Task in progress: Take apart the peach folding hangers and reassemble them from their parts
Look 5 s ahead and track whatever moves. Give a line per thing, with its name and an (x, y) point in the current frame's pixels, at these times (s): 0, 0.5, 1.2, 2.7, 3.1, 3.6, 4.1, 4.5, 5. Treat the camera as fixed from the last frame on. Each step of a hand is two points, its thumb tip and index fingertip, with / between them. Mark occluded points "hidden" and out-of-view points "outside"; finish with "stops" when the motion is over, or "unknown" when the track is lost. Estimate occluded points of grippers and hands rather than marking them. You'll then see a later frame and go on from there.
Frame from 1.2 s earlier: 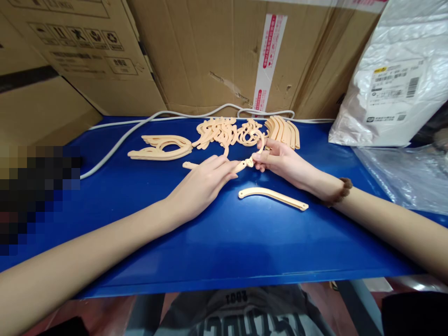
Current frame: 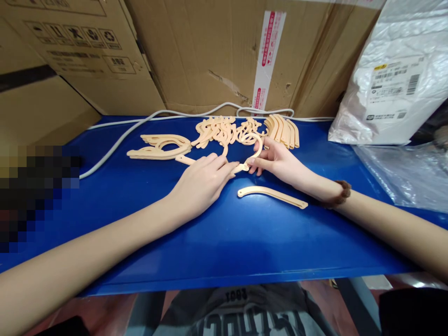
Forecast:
peach hanger hook: (259, 144) (253, 138) (244, 143) (246, 145) (249, 146) (251, 150) (251, 156) (259, 162) (257, 155)
peach curved hanger arm: (208, 167) (222, 178) (220, 181) (220, 193) (220, 192) (220, 195) (221, 190) (217, 185) (215, 183)
peach curved hanger arm: (273, 193) (274, 187) (275, 181) (273, 185) (274, 186) (275, 190) (275, 184) (275, 175) (265, 155)
left hand: (234, 175)/(237, 167) (251, 166)/(246, 168) (246, 160)/(243, 166) (250, 169)/(246, 172) (248, 170)/(248, 173) (254, 176)/(249, 177) (251, 174)/(247, 182) (253, 188)/(245, 183) (254, 185)/(245, 179)
right hand: (244, 162)/(256, 152) (267, 187)/(256, 177) (254, 185)/(264, 181) (257, 187)/(252, 176) (257, 188)/(255, 181) (258, 192)/(253, 184) (258, 189)/(255, 182) (260, 185)/(267, 176) (265, 176)/(260, 161)

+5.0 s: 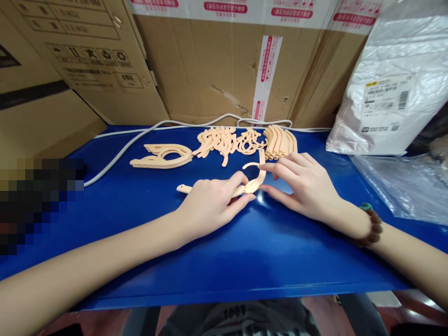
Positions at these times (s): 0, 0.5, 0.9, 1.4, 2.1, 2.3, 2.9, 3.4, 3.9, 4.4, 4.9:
peach hanger hook: (255, 165) (258, 170) (262, 173) (263, 174) (267, 169) (267, 170) (270, 167) (270, 163) (269, 163) (268, 166) (265, 169)
peach curved hanger arm: (214, 192) (257, 202) (263, 192) (265, 191) (270, 196) (270, 197) (273, 193) (272, 189) (271, 190) (270, 193) (270, 195)
peach curved hanger arm: (262, 166) (262, 163) (265, 166) (267, 168) (272, 163) (272, 164) (276, 159) (276, 156) (275, 154) (273, 159) (269, 163)
small peach hanger end piece: hidden hidden hidden hidden (206, 137) (209, 130) (236, 170) (228, 180) (233, 189) (235, 193) (238, 194)
left hand: (252, 195)/(243, 188) (254, 207)/(258, 191) (245, 191)/(243, 190) (234, 174)/(240, 168) (209, 137)/(204, 135) (210, 129)/(207, 130) (238, 173)/(231, 178) (236, 180)/(226, 191) (238, 188)/(233, 198) (239, 195)/(227, 197) (240, 195)/(225, 199)
right hand: (263, 186)/(258, 171) (271, 175)/(270, 177) (279, 172)/(272, 175) (275, 169)/(273, 169) (258, 199)/(254, 194) (257, 200)/(254, 194) (258, 197)/(259, 191) (258, 192)/(254, 185) (257, 194)/(254, 185) (257, 197)/(255, 190) (257, 200)/(255, 193)

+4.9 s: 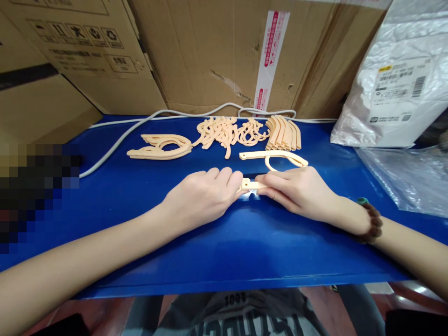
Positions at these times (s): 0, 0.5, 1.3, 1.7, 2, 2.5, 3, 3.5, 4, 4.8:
peach curved hanger arm: (274, 187) (274, 186) (273, 188) (274, 186) (274, 185) (272, 185) (273, 185) (274, 181) (269, 191) (263, 191)
small peach hanger end piece: (240, 186) (233, 183) (240, 189) (235, 182) (236, 183) (238, 187) (237, 186) (240, 184) (235, 194) (228, 195)
left hand: (242, 187)/(226, 191) (245, 190)/(222, 193) (241, 186)/(226, 190) (242, 189)/(224, 190) (242, 188)/(225, 191) (240, 183)/(224, 187) (245, 191)/(230, 186) (244, 189)/(231, 187) (247, 194)/(232, 194) (235, 194)/(228, 197)
right hand: (260, 191)/(257, 185) (261, 190)/(257, 182) (260, 192)/(256, 186) (261, 190)/(256, 183) (260, 189)/(256, 182) (260, 190)/(253, 183) (261, 188)/(255, 180) (263, 185)/(257, 178) (261, 193)/(254, 183) (270, 170)/(266, 168)

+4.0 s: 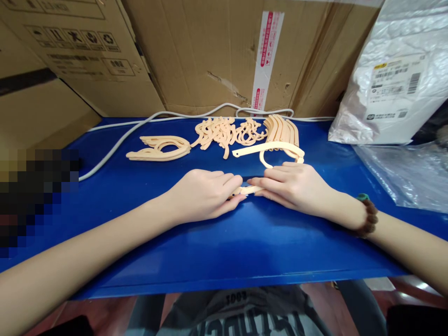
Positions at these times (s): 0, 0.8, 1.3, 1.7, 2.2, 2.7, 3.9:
peach hanger hook: (264, 155) (263, 163) (268, 153) (270, 152) (270, 153) (260, 169) (245, 173)
peach curved hanger arm: (267, 189) (261, 190) (261, 192) (260, 192) (257, 194) (251, 196) (223, 165)
peach curved hanger arm: (269, 146) (264, 156) (274, 146) (275, 143) (277, 148) (269, 165) (242, 195)
small peach hanger end piece: (234, 193) (227, 195) (236, 159) (245, 164) (251, 176) (247, 188) (243, 163)
left hand: (245, 193)/(230, 193) (233, 193)/(226, 196) (226, 186)/(233, 189) (225, 180)/(237, 184) (236, 194)/(241, 186) (226, 178)/(237, 177) (241, 160)/(243, 159)
right hand: (259, 191)/(252, 182) (267, 169)/(264, 167) (277, 161)/(277, 161) (280, 160)/(280, 161) (278, 159)/(278, 159) (267, 174)/(269, 175) (253, 201)/(262, 199)

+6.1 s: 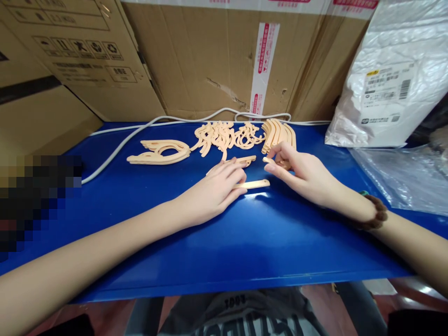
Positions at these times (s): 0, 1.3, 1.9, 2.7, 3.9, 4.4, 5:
peach hanger hook: hidden hidden hidden (239, 174) (248, 174) (249, 175) (239, 189)
peach curved hanger arm: (230, 163) (228, 163) (233, 166) (227, 164) (229, 174) (232, 182) (249, 175)
peach curved hanger arm: (242, 186) (241, 180) (248, 184) (240, 201) (252, 197) (257, 194) (250, 204)
small peach hanger end piece: (243, 163) (241, 162) (247, 166) (242, 166) (240, 165) (239, 169) (237, 179)
small peach hanger end piece: (277, 162) (269, 172) (278, 181) (269, 197) (254, 189) (255, 187) (235, 197)
left hand: (248, 189)/(244, 190) (244, 183)/(246, 185) (247, 188)/(248, 188) (239, 179)/(244, 169) (224, 177)/(242, 172) (230, 179)/(244, 171) (248, 209)/(253, 169)
right hand: (267, 164)/(270, 160) (264, 178)/(270, 177) (264, 186)/(280, 182) (254, 214)/(262, 198) (273, 190)/(255, 187) (268, 178)/(262, 176) (258, 215)/(246, 184)

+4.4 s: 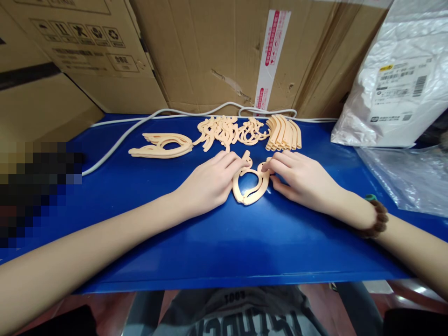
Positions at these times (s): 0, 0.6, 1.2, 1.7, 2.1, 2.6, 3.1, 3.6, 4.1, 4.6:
peach hanger hook: (253, 172) (243, 185) (180, 126) (161, 138) stops
peach curved hanger arm: (236, 178) (254, 171) (194, 114) (168, 131) stops
peach curved hanger arm: (260, 191) (253, 201) (192, 141) (169, 152) (168, 151) (168, 150) stops
small peach hanger end piece: (243, 165) (241, 175) (171, 124) (153, 134) stops
small peach hanger end piece: (258, 184) (239, 193) (170, 136) (156, 146) (156, 147) (155, 146) stops
left hand: (234, 175)/(248, 168) (251, 206)/(258, 166) (184, 132)/(195, 97) (162, 150)/(172, 127) (166, 151)/(175, 129) (160, 155)/(169, 124) (151, 155)/(157, 123) (149, 155)/(156, 124) (172, 142)/(164, 111) (237, 191)/(246, 173)
right hand: (272, 175)/(266, 174) (261, 213)/(249, 181) (267, 178)/(262, 169) (264, 185)/(259, 177) (264, 185)/(259, 176) unknown

